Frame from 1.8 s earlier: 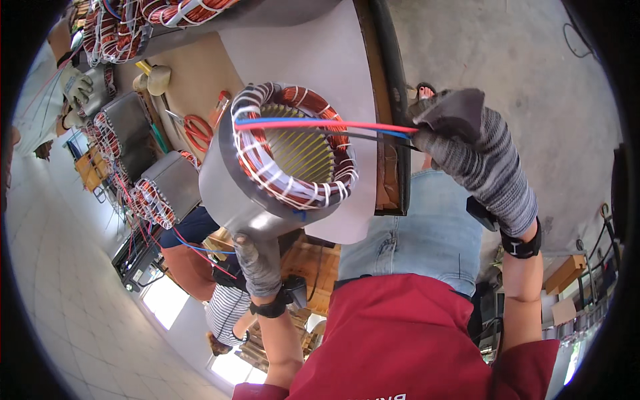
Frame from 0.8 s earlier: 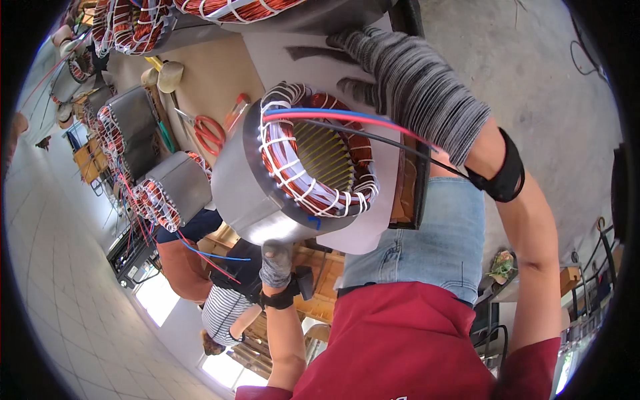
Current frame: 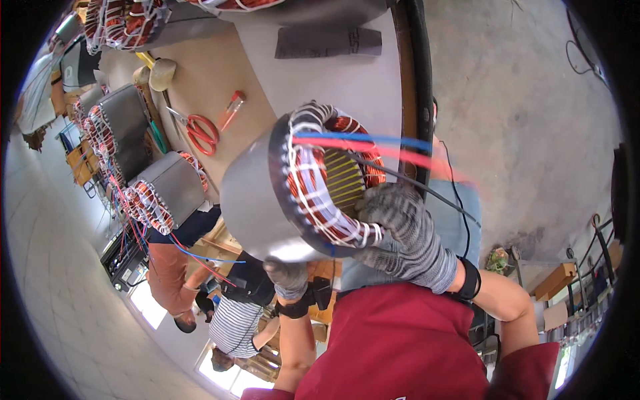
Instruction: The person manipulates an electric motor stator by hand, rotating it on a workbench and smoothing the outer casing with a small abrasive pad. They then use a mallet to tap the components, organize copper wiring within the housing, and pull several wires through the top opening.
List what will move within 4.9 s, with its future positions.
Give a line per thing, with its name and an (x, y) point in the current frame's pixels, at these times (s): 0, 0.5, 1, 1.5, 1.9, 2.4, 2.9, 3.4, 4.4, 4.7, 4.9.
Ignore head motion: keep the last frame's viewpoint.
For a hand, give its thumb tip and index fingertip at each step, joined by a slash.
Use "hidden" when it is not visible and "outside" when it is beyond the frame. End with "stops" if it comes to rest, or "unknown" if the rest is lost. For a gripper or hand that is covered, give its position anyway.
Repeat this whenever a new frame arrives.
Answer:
steel stator with copper windings and lead wires: (300, 183) (319, 215) (311, 205) (311, 208) (311, 206) (310, 199) (304, 183) (311, 198) (304, 196) stops
left hand: (262, 274)/(269, 221) (320, 281)/(304, 261) (310, 269)/(305, 261) (314, 269)/(306, 256) (310, 271)/(307, 260) (298, 274)/(294, 253) (255, 263)/(263, 225) (278, 278)/(284, 240) (253, 275)/(269, 252) stops
right hand: (361, 256)/(362, 213) (397, 225)/(390, 215) (393, 235)/(384, 213) (392, 224)/(381, 209) (391, 225)/(384, 205) (395, 222)/(379, 197) (362, 253)/(375, 202) (387, 245)/(374, 198) (384, 223)/(374, 186) (383, 232)/(373, 194) (383, 235)/(372, 192)

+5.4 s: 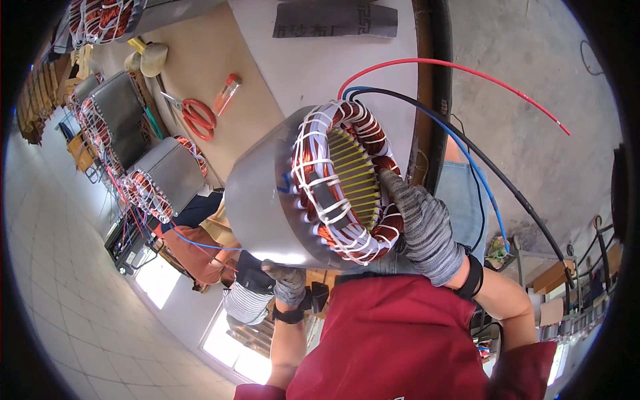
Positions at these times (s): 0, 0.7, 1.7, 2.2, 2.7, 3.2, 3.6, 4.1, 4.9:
steel stator with copper windings and lead wires: (310, 186) (273, 148) (333, 204) (333, 220) (348, 219) (339, 217) (310, 162) (330, 170) (327, 164)
left hand: (270, 251)/(275, 234) (248, 205)/(193, 203) (250, 244)/(284, 205) (264, 241)/(306, 206) (305, 242)/(318, 223) (259, 216)/(298, 192) (268, 203)/(293, 178) (301, 209)/(316, 187) (303, 215)/(299, 195)
right hand: (394, 215)/(382, 173) (341, 231)/(365, 171) (378, 264)/(378, 188) (404, 244)/(398, 199) (412, 232)/(412, 195) (418, 199)/(389, 179) (365, 201)/(382, 189) (394, 173)/(380, 115) (381, 170)/(370, 123)

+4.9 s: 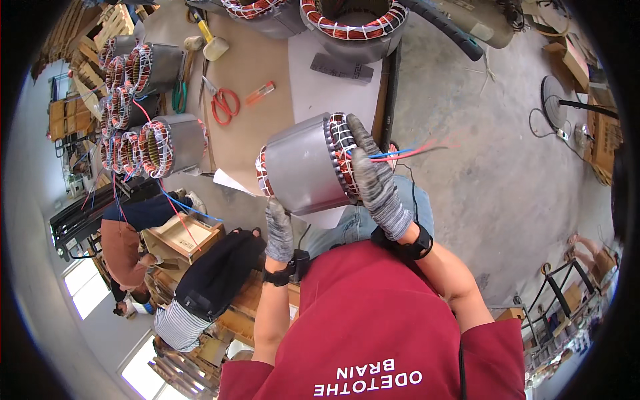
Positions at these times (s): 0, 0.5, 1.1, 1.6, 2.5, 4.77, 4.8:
steel stator with copper windings and lead wires: (308, 163) (311, 170) (314, 166) (312, 162) (307, 158) (279, 155) (277, 153)
left hand: (278, 203)/(277, 190) (467, 380)/(478, 348) (476, 395)/(513, 390) (277, 214)/(254, 192) (269, 214)/(250, 193) (272, 217)/(267, 208) (265, 216)/(260, 204)
right hand: (352, 150)/(350, 123) (372, 150)/(366, 121) (466, 151)/(446, 119) (398, 139)/(389, 110) (346, 152)/(346, 118) (347, 149)/(332, 139) (345, 149)/(331, 139)

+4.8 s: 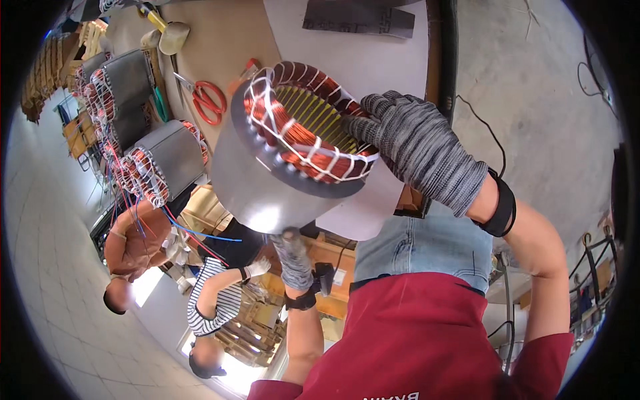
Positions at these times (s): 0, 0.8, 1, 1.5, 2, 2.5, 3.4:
steel stator with copper windings and lead wires: (288, 150) (246, 171) (225, 231) (224, 247) (175, 229) (163, 251) (170, 302)
left hand: (286, 232)/(281, 209) (315, 196)/(306, 182) (308, 211)/(287, 202) (275, 193)/(292, 185) (230, 202)/(229, 178) (289, 171)/(237, 148) (390, 119)/(369, 90)
right hand: (379, 137)/(358, 123) (391, 123)/(359, 109) (391, 88)/(374, 96) (338, 98)/(335, 103) (229, 156)/(243, 144) (287, 151)/(268, 130) (421, 159)/(406, 134)

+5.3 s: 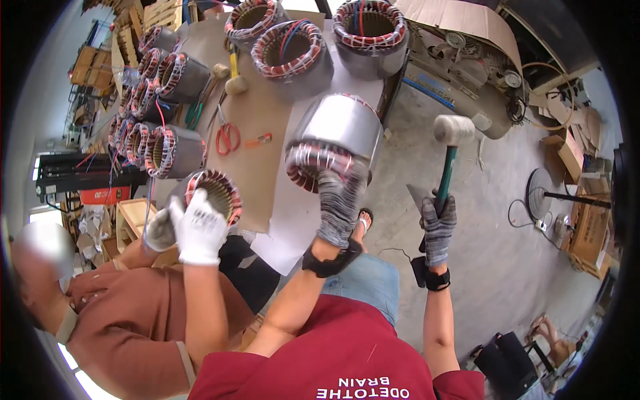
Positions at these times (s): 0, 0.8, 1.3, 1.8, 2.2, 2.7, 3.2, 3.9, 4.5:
steel stator with copper windings and lead wires: (335, 142) (318, 164) (327, 169) (326, 167) (323, 166) (292, 207) (298, 181) (283, 196) (286, 207)
dark gray abrasive pad: (419, 197) (378, 135) (391, 131) (386, 119) (366, 119) (339, 119) stops
mallet with green and black handle: (447, 170) (372, 112) (370, 116) (359, 111) (343, 104) stops
left hand: (363, 169)/(352, 166) (305, 195)/(305, 182) (330, 216)/(327, 203) (329, 216)/(324, 208) (323, 214)/(321, 209) (250, 216)/(269, 210) (199, 227)/(204, 209) (269, 223)/(270, 221) (226, 238)/(236, 224)
right hand: (425, 203)/(433, 194) (386, 145)/(390, 126) (396, 139)/(390, 118) (382, 116)/(374, 104) (379, 150)/(372, 143) (345, 164)/(319, 189) (347, 172)/(334, 177) (329, 209)/(323, 197) (322, 249)/(333, 225)

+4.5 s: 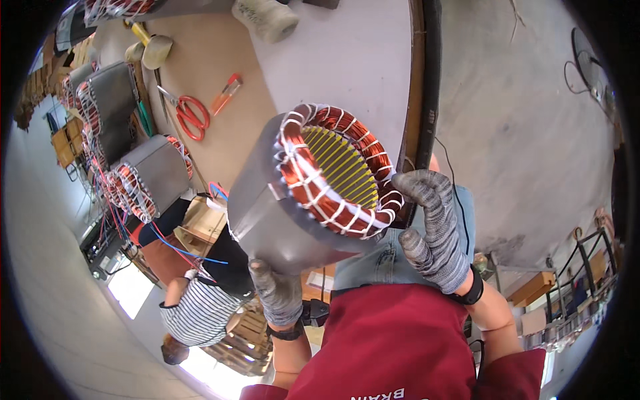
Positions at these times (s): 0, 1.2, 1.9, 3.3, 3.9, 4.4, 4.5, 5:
steel stator with copper windings and lead wires: (310, 190) (301, 185) (292, 175) (285, 164) (310, 178) (287, 200) (288, 197) (276, 180)
left hand: (252, 269)/(258, 232) (263, 277)/(275, 247) (261, 278)/(261, 234) (254, 251)/(246, 211) (246, 196)/(233, 165) (329, 260)/(315, 236) (295, 257)/(284, 228) (207, 247)/(222, 215)
right hand: (395, 241)/(398, 181) (360, 273)/(370, 202) (355, 256)/(362, 194) (406, 142)/(393, 133) (407, 143)/(385, 131) (290, 191)/(270, 159) (329, 222)/(312, 173) (374, 202)/(363, 162)

